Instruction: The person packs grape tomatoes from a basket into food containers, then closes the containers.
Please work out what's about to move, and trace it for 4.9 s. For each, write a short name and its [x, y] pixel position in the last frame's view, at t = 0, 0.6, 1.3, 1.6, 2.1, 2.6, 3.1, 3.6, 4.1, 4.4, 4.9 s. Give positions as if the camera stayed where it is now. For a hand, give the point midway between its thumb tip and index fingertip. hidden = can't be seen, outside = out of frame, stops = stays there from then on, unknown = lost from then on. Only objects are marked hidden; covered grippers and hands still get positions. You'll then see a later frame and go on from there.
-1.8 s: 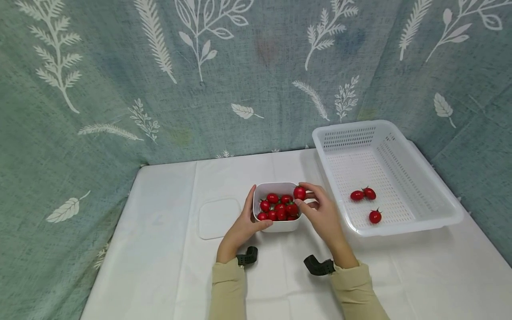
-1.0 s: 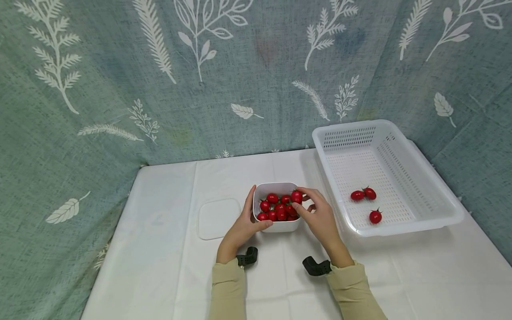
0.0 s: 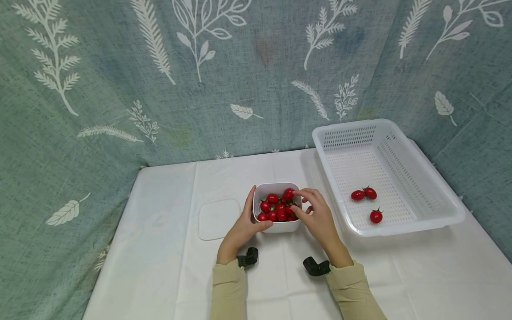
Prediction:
right hand: [283, 200] [285, 197] [299, 195] [311, 192] [328, 191] [334, 193] [341, 200] [343, 206] [343, 208] [343, 209] [354, 208]

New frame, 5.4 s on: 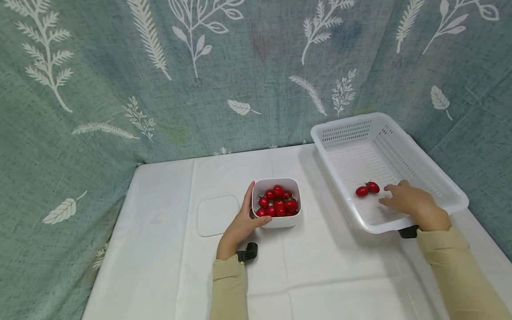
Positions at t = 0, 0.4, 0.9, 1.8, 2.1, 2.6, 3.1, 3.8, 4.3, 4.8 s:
red grape tomato: hidden hidden [393, 192] [394, 171] [367, 169] [313, 175] [295, 185] [291, 192] stops
right hand: [372, 198] [382, 197] [375, 197] [376, 174] [350, 171] [299, 177] [281, 186] [282, 188] [297, 183] [329, 162]

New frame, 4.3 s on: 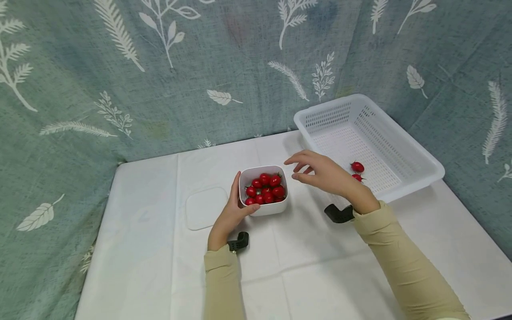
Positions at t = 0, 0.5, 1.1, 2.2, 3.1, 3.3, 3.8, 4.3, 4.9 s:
red grape tomato: [358, 167] [358, 167] [358, 167] [356, 166] [361, 157] [356, 150] [335, 143] [318, 141] [282, 166]
right hand: [280, 171] [311, 148] [335, 149] [342, 169] [346, 158] [342, 155] [320, 146] [304, 143] [268, 167]

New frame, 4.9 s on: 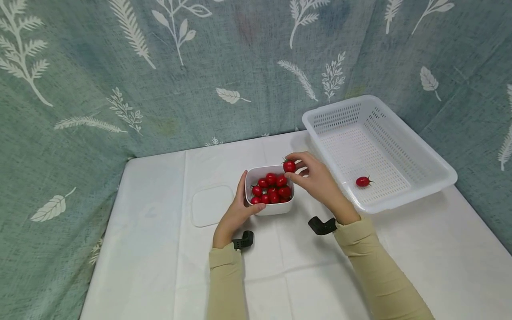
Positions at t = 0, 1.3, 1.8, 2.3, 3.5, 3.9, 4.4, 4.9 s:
red grape tomato: [290, 166] [271, 179] stops
red grape tomato: [362, 181] [362, 181] [362, 181] [362, 181] [362, 182] [359, 179] [358, 169] [354, 162]
right hand: [276, 166] [261, 178] [281, 167] [316, 156] [347, 179] [346, 182] [345, 175] [339, 165]

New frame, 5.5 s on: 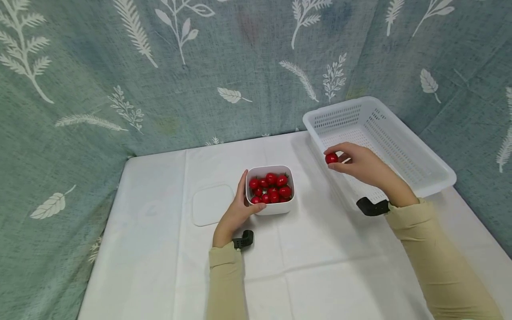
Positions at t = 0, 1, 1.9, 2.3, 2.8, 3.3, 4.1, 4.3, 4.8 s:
red grape tomato: [331, 158] [283, 172] [267, 187] stops
right hand: [317, 161] [269, 172] [265, 180] [270, 176] [241, 194] [211, 218] [220, 213] stops

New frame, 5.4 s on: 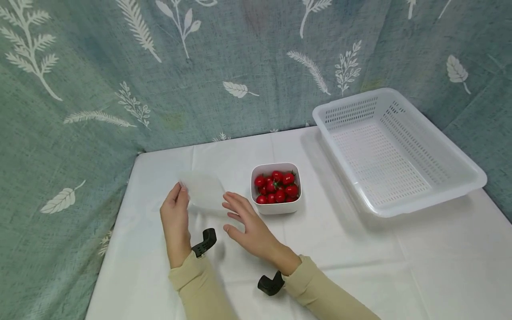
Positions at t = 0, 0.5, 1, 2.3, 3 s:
translucent plastic lid: [205, 192] [219, 181] [261, 177] [275, 182] [274, 183]
left hand: [173, 184] [191, 177] [230, 177] [247, 169] [246, 169]
right hand: [215, 210] [235, 190] [274, 172] [279, 173] [279, 174]

